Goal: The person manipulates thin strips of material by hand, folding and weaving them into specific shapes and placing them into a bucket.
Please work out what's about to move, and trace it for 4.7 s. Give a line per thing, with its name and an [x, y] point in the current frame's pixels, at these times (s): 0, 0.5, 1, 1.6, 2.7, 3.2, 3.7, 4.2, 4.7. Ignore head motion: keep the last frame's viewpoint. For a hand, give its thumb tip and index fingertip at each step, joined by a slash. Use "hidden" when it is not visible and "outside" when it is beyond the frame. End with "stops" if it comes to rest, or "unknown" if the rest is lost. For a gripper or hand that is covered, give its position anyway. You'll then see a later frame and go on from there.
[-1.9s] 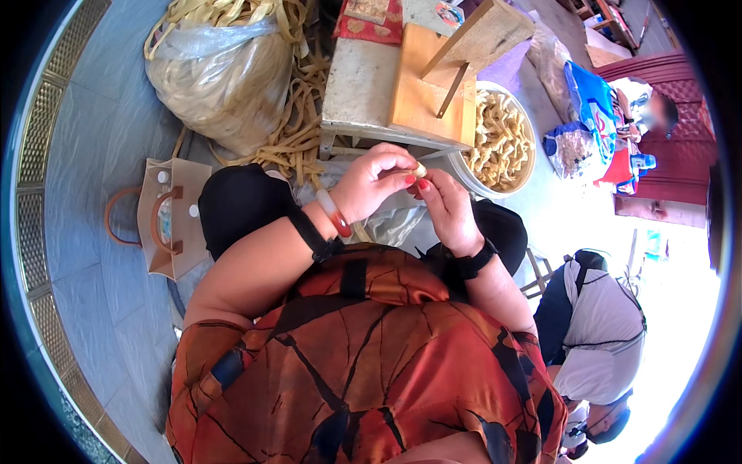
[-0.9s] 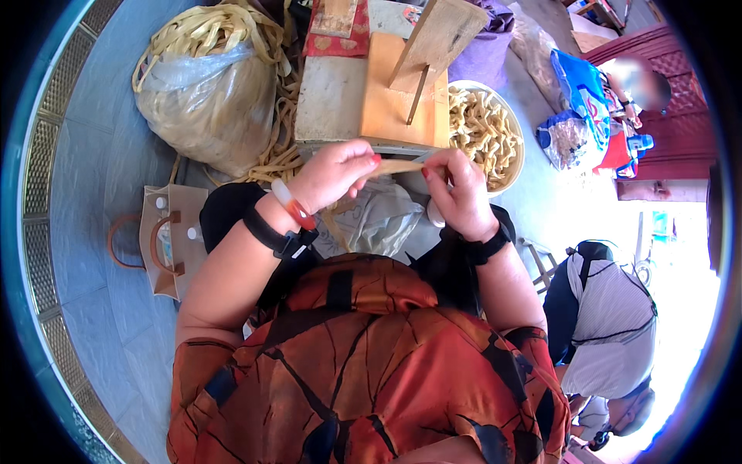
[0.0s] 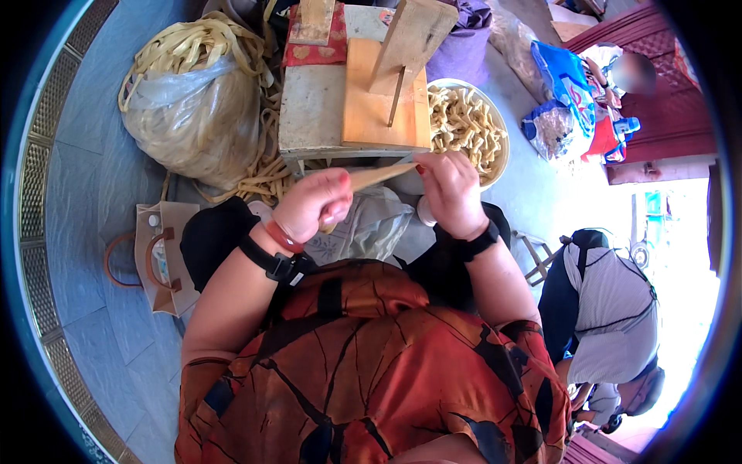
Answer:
flat tan strip: [373, 176] [379, 196] [383, 213] [368, 183] [365, 209] [390, 119] [367, 175] [372, 235] [375, 214]
left hand: [339, 186]/[347, 192] [377, 229]/[382, 218] [373, 214]/[383, 199] [372, 192]/[376, 189] [367, 179]/[363, 177] [376, 111]/[370, 118] [382, 179]/[388, 182] [383, 237]/[376, 233] [382, 226]/[374, 229]
right hand: [426, 173]/[420, 154] [381, 223]/[374, 218] [392, 199]/[383, 189] [392, 195]/[385, 186] [376, 219]/[381, 215] [424, 127]/[423, 120] [403, 185]/[407, 168] [395, 242]/[392, 232] [447, 177]/[451, 158]

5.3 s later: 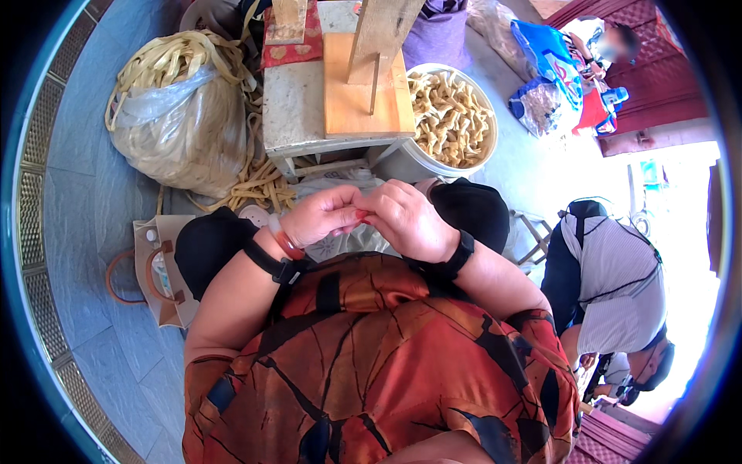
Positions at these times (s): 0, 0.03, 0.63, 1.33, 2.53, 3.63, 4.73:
flat tan strip: [362, 218] [362, 217] [376, 185] [367, 190] [357, 177] [368, 95] hidden
left hand: [362, 209]/[359, 217] [362, 209]/[359, 217] [360, 204]/[375, 188] [361, 194]/[361, 179] [347, 179]/[353, 179] [352, 93]/[342, 98] [366, 211]/[375, 202]
right hand: [373, 215]/[367, 205] [375, 214]/[369, 205] [371, 221]/[365, 211] [375, 197]/[366, 175] [358, 196]/[367, 200] [397, 104]/[398, 101] [374, 215]/[370, 207]

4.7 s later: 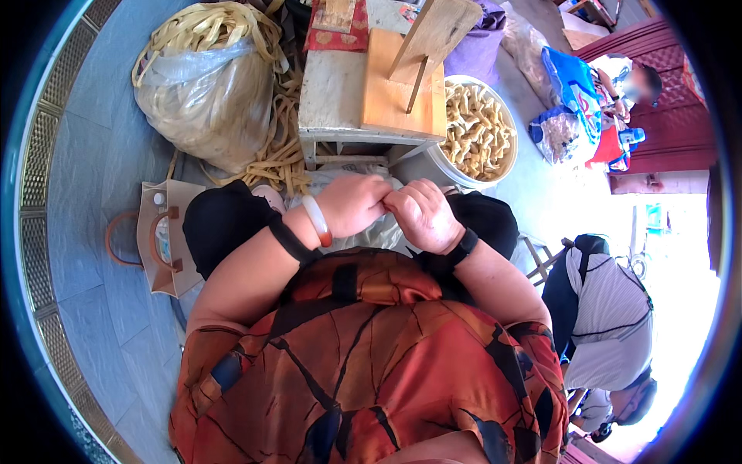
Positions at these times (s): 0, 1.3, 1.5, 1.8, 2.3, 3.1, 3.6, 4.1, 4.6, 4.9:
flat tan strip: hidden [392, 161] [396, 158] [382, 179] [367, 187] [392, 197] [397, 198] [401, 199] [393, 176] [393, 184]
left hand: [386, 204]/[396, 197] [383, 172]/[391, 163] [384, 164]/[393, 161] [370, 143]/[374, 142] [371, 164]/[389, 165] [388, 186]/[385, 203] [387, 202]/[400, 196] [391, 193]/[403, 180] [387, 181]/[393, 178] [388, 186]/[393, 184]
right hand: [394, 209]/[392, 200] [403, 175]/[400, 178] [396, 170]/[397, 180] [410, 184]/[411, 194] [417, 181]/[423, 172] [420, 198]/[414, 180] [401, 212]/[397, 201] [407, 179]/[400, 175] [397, 189]/[408, 186] [400, 183]/[407, 181]

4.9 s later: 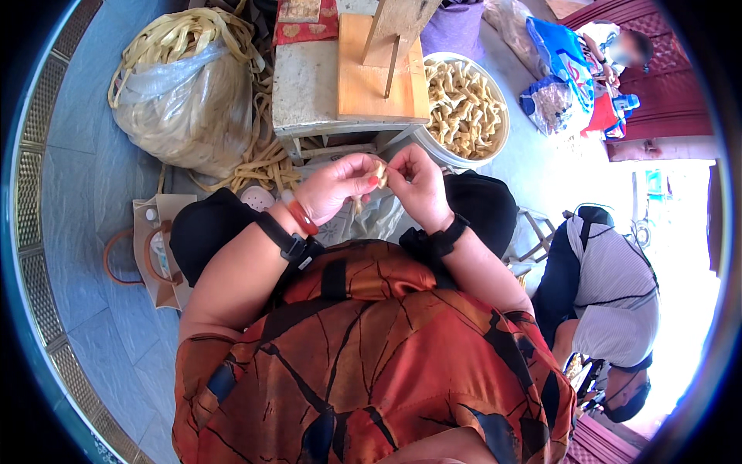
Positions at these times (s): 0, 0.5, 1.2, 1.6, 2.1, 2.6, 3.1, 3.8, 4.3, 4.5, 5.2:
flat tan strip: [378, 174] [374, 168] [388, 186] [404, 109] [355, 98] [375, 152] [387, 180] [404, 222] [396, 191] [408, 163] [401, 160]
knotted tan strip piece: hidden hidden hidden hidden [448, 111] [430, 151] [412, 208] [433, 195] [439, 183] [452, 159] [442, 174]
left hand: [372, 177]/[378, 175] [361, 155]/[368, 155] [376, 176]/[370, 173] [387, 107]/[383, 98] [346, 100]/[347, 94] [373, 165]/[374, 151] [386, 215]/[376, 201] [391, 217]/[379, 207] [385, 190]/[378, 186] [408, 186]/[394, 153] [389, 155]/[395, 149]
right hand: [387, 172]/[393, 169] [392, 179]/[389, 195] [413, 195]/[422, 189] [432, 119]/[432, 110] [450, 104]/[446, 94] [431, 162]/[425, 137] [389, 207]/[388, 204] [399, 200]/[394, 201] [409, 187]/[409, 185] [422, 147]/[421, 147] [415, 166]/[416, 155]

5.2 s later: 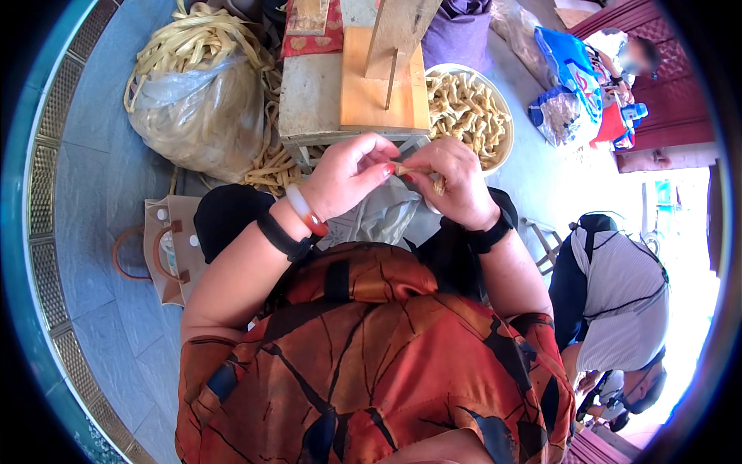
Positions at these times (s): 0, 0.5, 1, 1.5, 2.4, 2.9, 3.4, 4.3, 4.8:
flat tan strip: [400, 169] [392, 118] [403, 148] [415, 179] [391, 202] [399, 119] [394, 105] hidden hidden
knotted tan strip piece: [439, 183] [426, 132] hidden hidden hidden hidden hidden hidden hidden
left hand: [389, 164]/[395, 159] [380, 114]/[379, 107] [366, 129]/[364, 126] [408, 195]/[410, 187] [382, 205]/[381, 200] [387, 118]/[390, 112] [377, 104]/[378, 97] [335, 202]/[338, 196] [245, 175]/[241, 159]
right hand: [414, 176]/[414, 165] [409, 123]/[409, 115] [452, 107]/[454, 99] [433, 146]/[392, 150] [400, 206]/[407, 199] [415, 125]/[416, 120] [412, 109]/[412, 104] [365, 202]/[365, 200] [363, 190]/[359, 190]

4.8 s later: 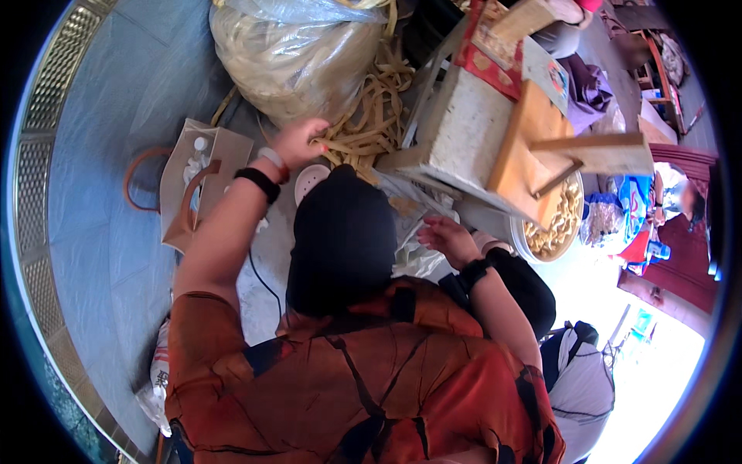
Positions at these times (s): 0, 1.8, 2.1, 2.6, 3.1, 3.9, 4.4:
long flat tan strip: [336, 147] [406, 225] [503, 258] [475, 253] [501, 252] [480, 261] [486, 248]
left hand: [324, 148]/[325, 127] [507, 296]/[530, 265] [487, 275]/[485, 257] [472, 263]/[472, 247] [485, 245]/[477, 254] [471, 264]/[479, 260] [481, 248]/[492, 238]
right hand: [436, 223]/[428, 218] [503, 270]/[501, 260] [511, 274]/[509, 266] [492, 277]/[493, 264] [519, 263]/[519, 254] [487, 260]/[493, 257] [488, 257]/[491, 238]

